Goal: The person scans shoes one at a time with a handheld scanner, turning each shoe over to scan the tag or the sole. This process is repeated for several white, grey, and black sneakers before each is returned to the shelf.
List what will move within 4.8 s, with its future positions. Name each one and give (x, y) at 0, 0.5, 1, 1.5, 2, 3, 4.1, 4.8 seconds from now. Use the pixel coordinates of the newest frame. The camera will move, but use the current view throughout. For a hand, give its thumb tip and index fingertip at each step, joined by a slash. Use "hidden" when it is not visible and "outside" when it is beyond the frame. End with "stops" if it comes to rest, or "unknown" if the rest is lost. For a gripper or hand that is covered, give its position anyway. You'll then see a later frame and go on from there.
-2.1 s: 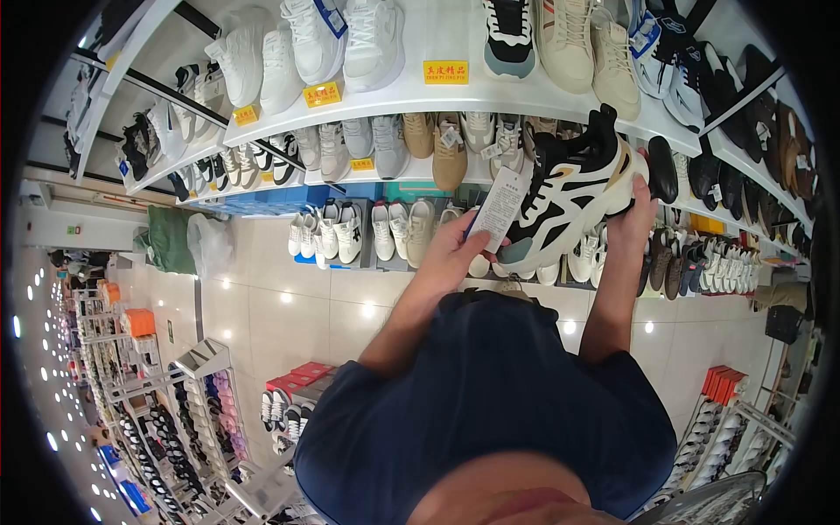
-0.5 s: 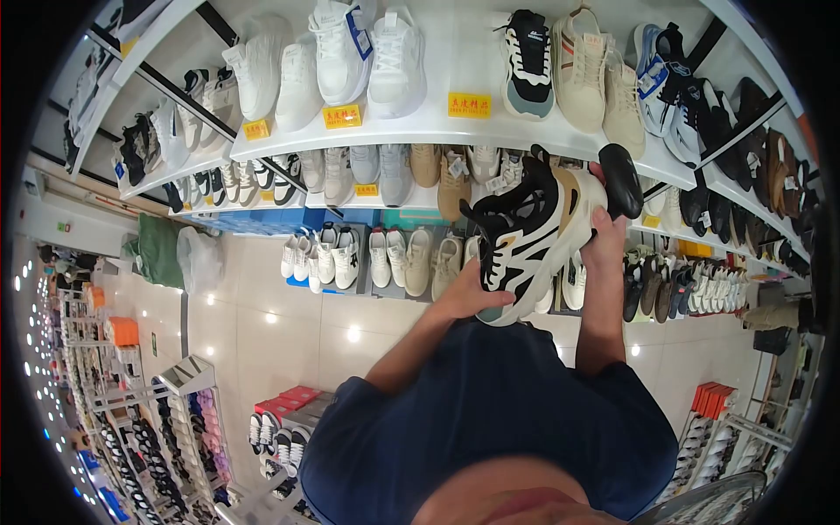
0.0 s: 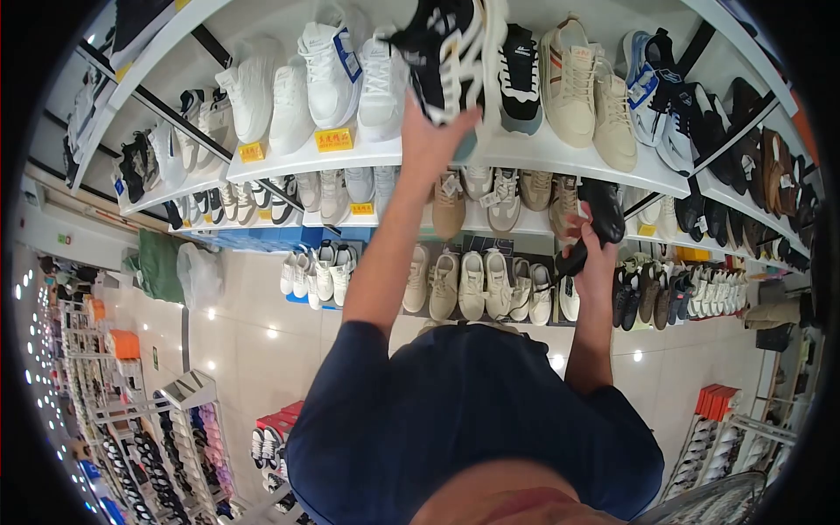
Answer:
black and white chunky sneaker: (453, 63) (466, 34) (465, 37) (461, 68) stops
white mesh sneaker: (379, 89) (379, 89) (379, 89) (383, 75) (388, 75) (432, 246) (444, 262) (484, 273)
black handheld barcode scanner: (600, 215) (599, 245) (592, 239) (581, 239) (562, 241) (525, 194) (524, 251) (578, 263)
left hand: (480, 112)/(441, 78) (484, 73)/(433, 44) (488, 81)/(420, 54) (399, 110)/(354, 95) (405, 114)/(360, 96) (365, 306)/(360, 266) (360, 262)/(386, 261) (401, 263)/(419, 256)
right hand: (585, 223)/(585, 206) (585, 251)/(586, 235) (577, 249)/(577, 231) (568, 249)/(567, 232) (549, 251)/(547, 234) (507, 214)/(510, 187) (481, 267)/(509, 224) (531, 302)/(555, 231)

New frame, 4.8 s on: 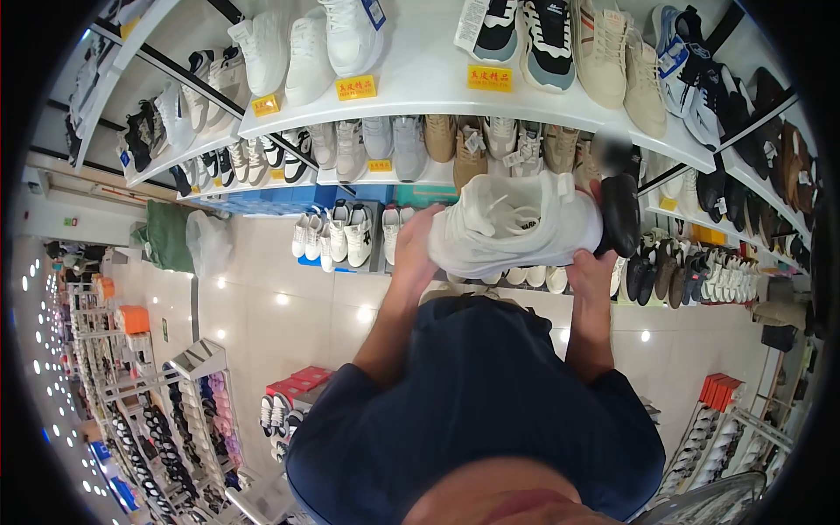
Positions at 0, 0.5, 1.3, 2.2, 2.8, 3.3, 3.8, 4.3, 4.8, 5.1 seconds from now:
white mesh sneaker: (514, 227) (522, 241) (445, 246) (444, 247) (444, 237) (446, 229) (430, 219) (430, 223) (430, 229) (450, 229)
black handheld barcode scanner: (619, 217) (613, 247) (539, 246) (536, 240) (531, 226) (527, 206) (518, 216) (517, 221) (516, 236) (537, 209)
left hand: (428, 212)/(447, 206) (471, 226)/(466, 229) (375, 224)/(400, 212) (371, 229)/(393, 215) (372, 220)/(395, 208) (380, 214)/(402, 207) (356, 203)/(377, 187) (358, 204)/(379, 189) (350, 209)/(375, 193) (359, 209)/(383, 194)
right hand: (574, 252)/(593, 183) (552, 280)/(585, 207) (473, 288)/(519, 199) (470, 285)/(511, 194) (467, 273)/(507, 184) (474, 250)/(501, 183) (450, 261)/(493, 172) (450, 265)/(496, 175) (447, 277)/(491, 186) (478, 255)/(514, 178)

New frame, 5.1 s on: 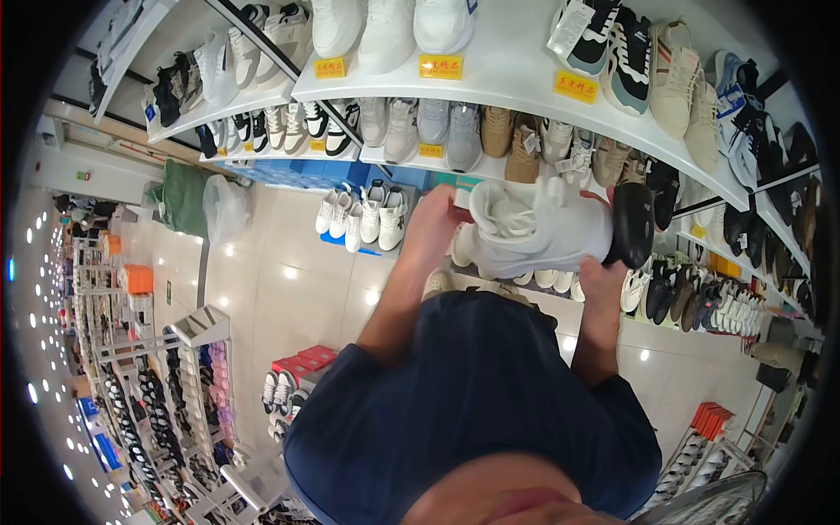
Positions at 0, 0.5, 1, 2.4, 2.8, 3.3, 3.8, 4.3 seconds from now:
white mesh sneaker: (535, 228) (513, 209) (512, 41) (521, 40) stops
white sneaker with blue tag: (445, 25) (445, 25) (445, 25) outside outside (430, 0) (481, 178) (490, 184)
black handheld barcode scanner: (631, 226) (615, 182) (605, 225) (591, 207) (590, 205) (591, 202) (589, 167) (595, 193)
left hand: (448, 193)/(472, 182) (465, 261)/(470, 229) (510, 77)/(494, 72) (475, 24)/(420, 3) (472, 18)/(420, 2) (416, 82)/(383, 55) (420, 234)/(447, 202) (436, 218)/(435, 191)
right hand: (579, 260)/(608, 191) (597, 192)/(597, 170) (585, 236)/(586, 215) (572, 219)/(569, 213) (571, 216)/(572, 211) (569, 214)/(571, 197) (562, 195)/(574, 155) (551, 202)/(581, 172)

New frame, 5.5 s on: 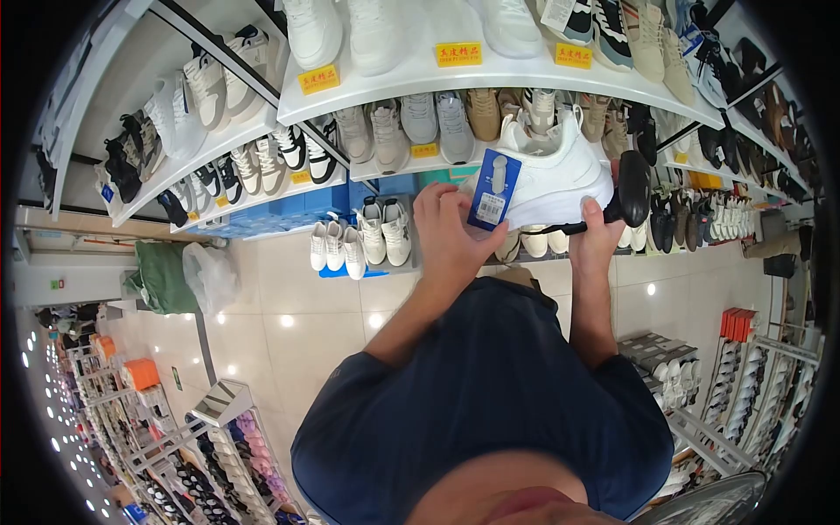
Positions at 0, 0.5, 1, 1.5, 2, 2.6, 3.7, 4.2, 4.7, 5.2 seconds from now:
white sneaker with blue tag: (549, 177) (549, 169) (542, 167) (531, 168) (526, 170) (524, 169) (529, 169) (527, 171) (518, 168) (508, 169)
black handheld barcode scanner: (631, 190) (633, 181) (625, 178) (620, 178) (614, 177) hidden (615, 177) (615, 177) (608, 177) (598, 174)
left hand: (498, 225)/(467, 202) (495, 217)/(467, 194) (485, 215)/(458, 190) (475, 215)/(447, 191) (466, 215)/(440, 191) (465, 214)/(438, 191) (469, 216)/(442, 190) (464, 218)/(449, 197) (474, 213)/(456, 179) (445, 192)/(451, 197)

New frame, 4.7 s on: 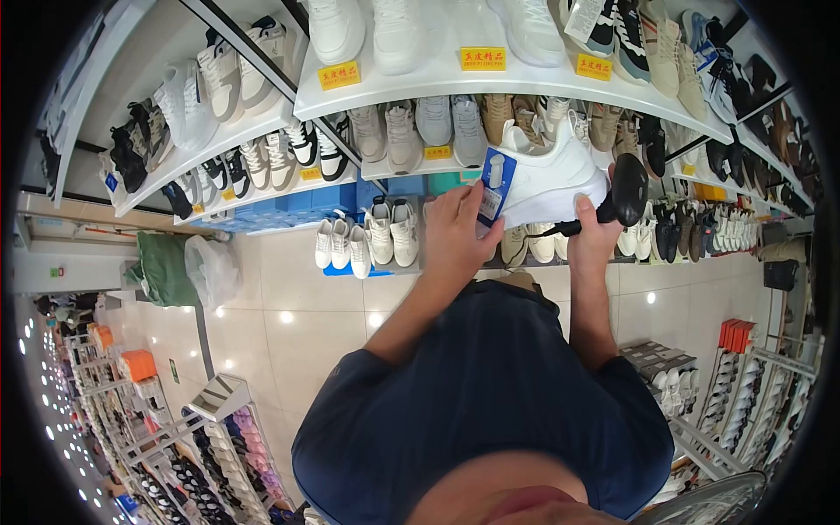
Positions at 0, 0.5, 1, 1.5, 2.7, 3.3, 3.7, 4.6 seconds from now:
white sneaker with blue tag: (542, 177) (532, 178) (527, 176) (516, 194) outside outside outside (472, 8)
white low-top leather sneaker: (398, 34) (398, 34) (398, 34) (398, 34) (398, 34) (398, 34) (398, 34) (399, 17)
black handheld barcode scanner: (627, 190) (617, 187) (613, 181) (609, 159) (589, 174) (584, 165) (578, 168) (528, 181)
left hand: (497, 219)/(481, 185) (470, 198)/(474, 202) (457, 189)/(477, 200) (447, 208)/(440, 181) outside (515, 14)/outside (511, 27)/outside (425, 49)/(383, 26)
right hand: (581, 197)/(614, 169) (565, 193)/(602, 171) (560, 188)/(597, 168) (578, 181)/(589, 145) (576, 189)/(571, 184) (576, 185)/(570, 182) (571, 189)/(566, 188) (519, 202)/(516, 199)

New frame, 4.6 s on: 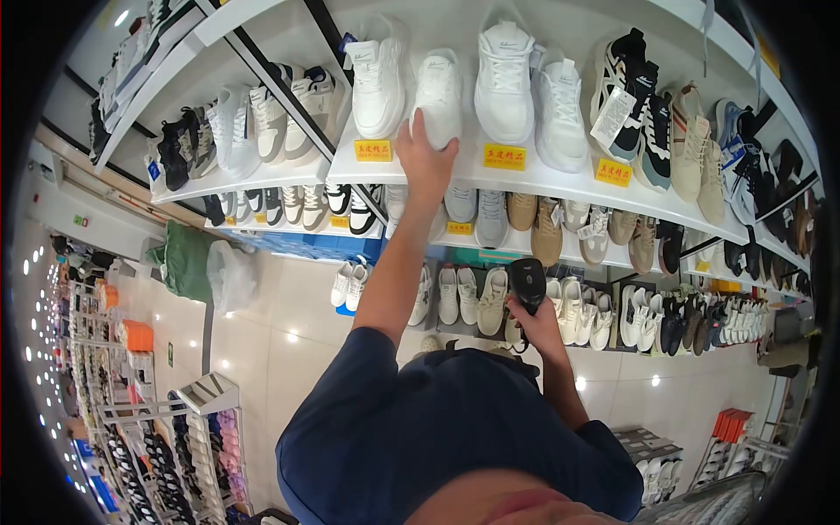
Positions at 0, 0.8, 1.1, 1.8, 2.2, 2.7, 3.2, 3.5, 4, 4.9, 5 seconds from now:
white low-top leather sneaker: (437, 98) (386, 147) (405, 240) (426, 288) (419, 296) (398, 304) (433, 300) (462, 300) (493, 288) stops
black handheld barcode scanner: (526, 283) (527, 276) (532, 250) (526, 299) (511, 313) (485, 288) (536, 289) (570, 286) (604, 277) (594, 271) (593, 271)
left hand: (454, 142)/(417, 114) (378, 214)/(338, 186) (352, 304)/(337, 270) (341, 274)/(370, 270) (343, 311)/(363, 287) (325, 307)/(353, 304) (362, 304)/(385, 291) (397, 320)/(412, 289) (429, 287)/(444, 277) (453, 334)/(437, 271) (453, 338)/(434, 272)
right hand: (513, 302)/(512, 299) (513, 296)/(511, 295) (512, 264)/(506, 256) (478, 307)/(520, 268) (472, 315)/(505, 292) (446, 299)/(458, 295) (495, 296)/(508, 291) (530, 288)/(544, 283) (566, 281)/(575, 278) (561, 287)/(574, 272) (558, 288)/(572, 272)

